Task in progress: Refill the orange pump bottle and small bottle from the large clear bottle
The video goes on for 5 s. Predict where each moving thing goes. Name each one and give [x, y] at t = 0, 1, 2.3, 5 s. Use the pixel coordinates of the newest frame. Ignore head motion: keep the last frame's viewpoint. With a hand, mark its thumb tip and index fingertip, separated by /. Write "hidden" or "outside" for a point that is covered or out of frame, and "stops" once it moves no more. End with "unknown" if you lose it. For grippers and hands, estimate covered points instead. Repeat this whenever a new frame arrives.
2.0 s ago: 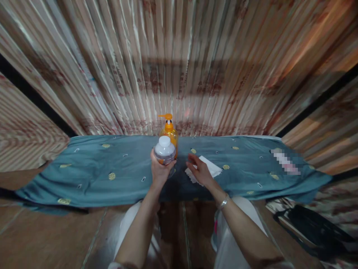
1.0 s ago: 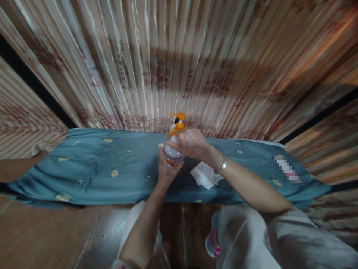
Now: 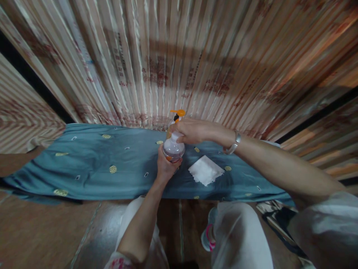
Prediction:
white screw cap: [175, 136] [180, 178] [180, 180] [179, 177]
orange pump head with tube: [180, 114] [180, 114] [180, 114] [226, 133]
left hand: [181, 159]/[164, 143] [182, 161]/[160, 141] [170, 167]/[157, 155] unknown
right hand: [178, 140]/[174, 139] [177, 181]/[178, 175] [178, 181]/[180, 170] [207, 139]/[213, 139]

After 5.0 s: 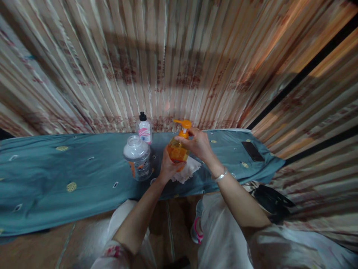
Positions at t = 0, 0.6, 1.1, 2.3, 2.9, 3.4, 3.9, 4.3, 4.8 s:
orange pump head with tube: [185, 129] [185, 129] [185, 129] [184, 129] [185, 129] [187, 127] [203, 112] [220, 91] [227, 84]
right hand: [176, 137]/[182, 136] [176, 139]/[184, 131] [175, 139]/[183, 130] [178, 138]/[181, 138] [177, 139]/[180, 139] [178, 136]/[182, 132] [195, 118]/[197, 114] [213, 97]/[213, 97] [218, 89]/[219, 92]

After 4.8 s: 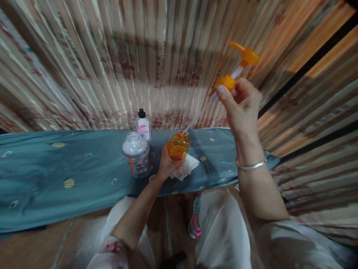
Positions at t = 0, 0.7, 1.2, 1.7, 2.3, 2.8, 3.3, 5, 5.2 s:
large clear bottle with orange label: [137, 155] [137, 155] [137, 155] [137, 155] [137, 155] [137, 155] [137, 155] [148, 152] [148, 153]
orange pump head with tube: [227, 82] [234, 93] [195, 136] [194, 146] stops
left hand: [183, 160]/[170, 145] [183, 160]/[170, 146] [182, 161]/[170, 147] [184, 161]/[170, 145] [184, 162]/[163, 141] [183, 181]/[169, 157] [137, 174]/[115, 162] [131, 164]/[145, 162] [132, 164]/[145, 164]
right hand: [218, 87]/[219, 90] [226, 96]/[231, 93] [198, 135]/[192, 132] [196, 144]/[189, 142] [199, 146]/[194, 137] [195, 159]/[198, 147] [143, 178]/[151, 155] unknown

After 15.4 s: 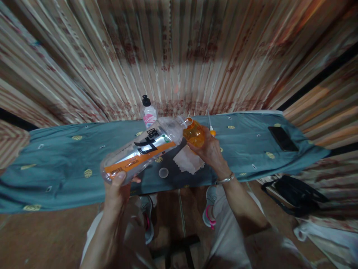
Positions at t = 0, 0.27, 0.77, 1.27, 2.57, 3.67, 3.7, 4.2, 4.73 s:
large clear bottle with orange label: [143, 150] [144, 150] [144, 149] [147, 148] [150, 147] [147, 149] stops
left hand: [127, 170]/[127, 159] [127, 169]/[128, 159] [128, 169]/[127, 159] [130, 168]/[131, 159] [133, 166]/[135, 158] [131, 166]/[132, 157] stops

